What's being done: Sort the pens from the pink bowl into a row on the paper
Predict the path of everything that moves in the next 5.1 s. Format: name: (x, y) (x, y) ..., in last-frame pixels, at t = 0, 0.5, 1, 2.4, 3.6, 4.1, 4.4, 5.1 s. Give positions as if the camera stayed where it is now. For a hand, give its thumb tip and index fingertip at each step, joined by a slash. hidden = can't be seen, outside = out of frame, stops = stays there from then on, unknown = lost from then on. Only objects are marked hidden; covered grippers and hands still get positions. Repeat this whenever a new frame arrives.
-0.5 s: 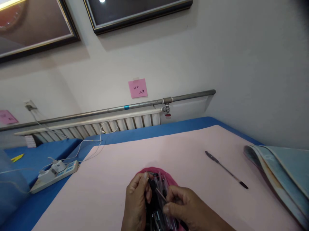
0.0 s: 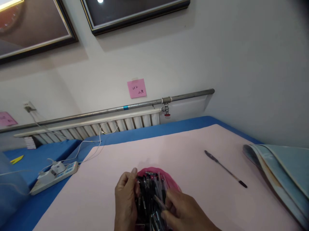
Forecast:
clear pen barrel: (168, 202) (170, 202) (165, 203) (162, 207) (173, 176) (176, 177) (175, 178) (179, 174)
black pen refill: hidden (136, 182) (147, 186) hidden hidden hidden hidden hidden
left hand: (138, 170)/(136, 186) (121, 165)/(120, 177) (142, 169)/(144, 182) (159, 187)/(163, 192) (170, 202)/(161, 202) (169, 195)/(165, 200) (169, 193)/(166, 208) (155, 182)/(160, 201)

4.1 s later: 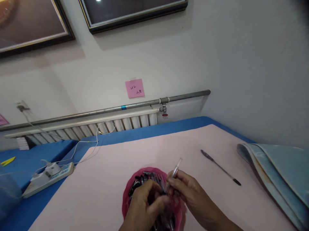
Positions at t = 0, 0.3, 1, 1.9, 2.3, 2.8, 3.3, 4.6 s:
clear pen with black cap: (221, 167) (221, 167) (221, 167) (197, 177) (184, 183) outside (232, 221) (216, 229)
left hand: (167, 194)/(162, 199) (166, 193)/(164, 207) (153, 182)/(158, 200) (145, 183)/(144, 195) (150, 173)/(153, 174) (137, 171)/(136, 185) (147, 179)/(143, 180) (159, 177)/(158, 180)

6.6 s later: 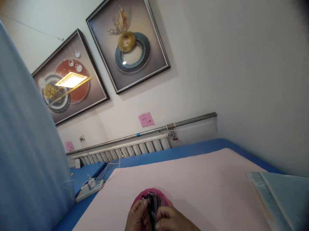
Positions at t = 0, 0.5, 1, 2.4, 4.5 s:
clear pen with black cap: (155, 218) (156, 220) (163, 222) (165, 203) (164, 205)
left hand: (146, 199)/(148, 206) (138, 194)/(137, 208) (142, 203)/(137, 208) (168, 224)/outside (167, 219)/outside
right hand: (160, 228)/(159, 222) (160, 229)/(160, 225) (160, 217)/(162, 219) (161, 198)/(164, 200) (163, 201)/(161, 198)

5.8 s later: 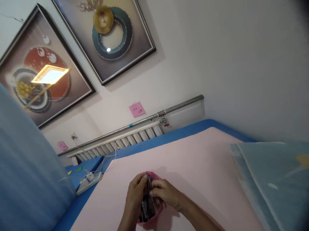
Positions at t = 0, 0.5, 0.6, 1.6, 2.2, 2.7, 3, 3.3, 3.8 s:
clear pen with black cap: (152, 196) (156, 193) (158, 194) hidden hidden hidden hidden hidden hidden
black pen refill: hidden (135, 175) (125, 180) hidden hidden hidden hidden hidden hidden
left hand: (149, 174)/(151, 178) (125, 162)/(125, 163) (118, 163)/(118, 164) (143, 178)/(141, 179) (132, 205)/(135, 203) (134, 203)/(138, 199) (141, 198)/(144, 197) (144, 196)/(145, 188) (127, 193)/(127, 188)
right hand: (151, 193)/(152, 193) (155, 194)/(152, 192) (157, 193)/(155, 191) (159, 180)/(158, 182) (158, 193)/(153, 192) (160, 183)/(156, 185) (161, 184)/(157, 186) (162, 182)/(158, 185) (160, 178)/(159, 182)

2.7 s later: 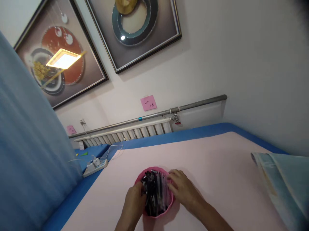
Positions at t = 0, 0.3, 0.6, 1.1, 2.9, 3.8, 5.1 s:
pink bowl of pen parts: (154, 192) (154, 192) (154, 192) (155, 194) (164, 183) (159, 183) (159, 181)
left hand: (141, 196)/(145, 193) (149, 193)/(152, 192) (152, 192)/(153, 183) (135, 185)/(133, 180) (157, 165)/(157, 164) (147, 163)/(148, 166) (146, 160)/(147, 162)

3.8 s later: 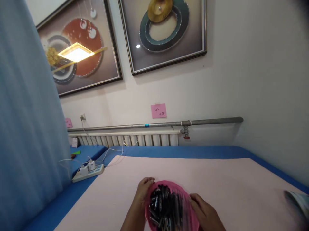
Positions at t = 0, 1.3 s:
right hand: (189, 198)/(188, 202) (182, 183)/(182, 187)

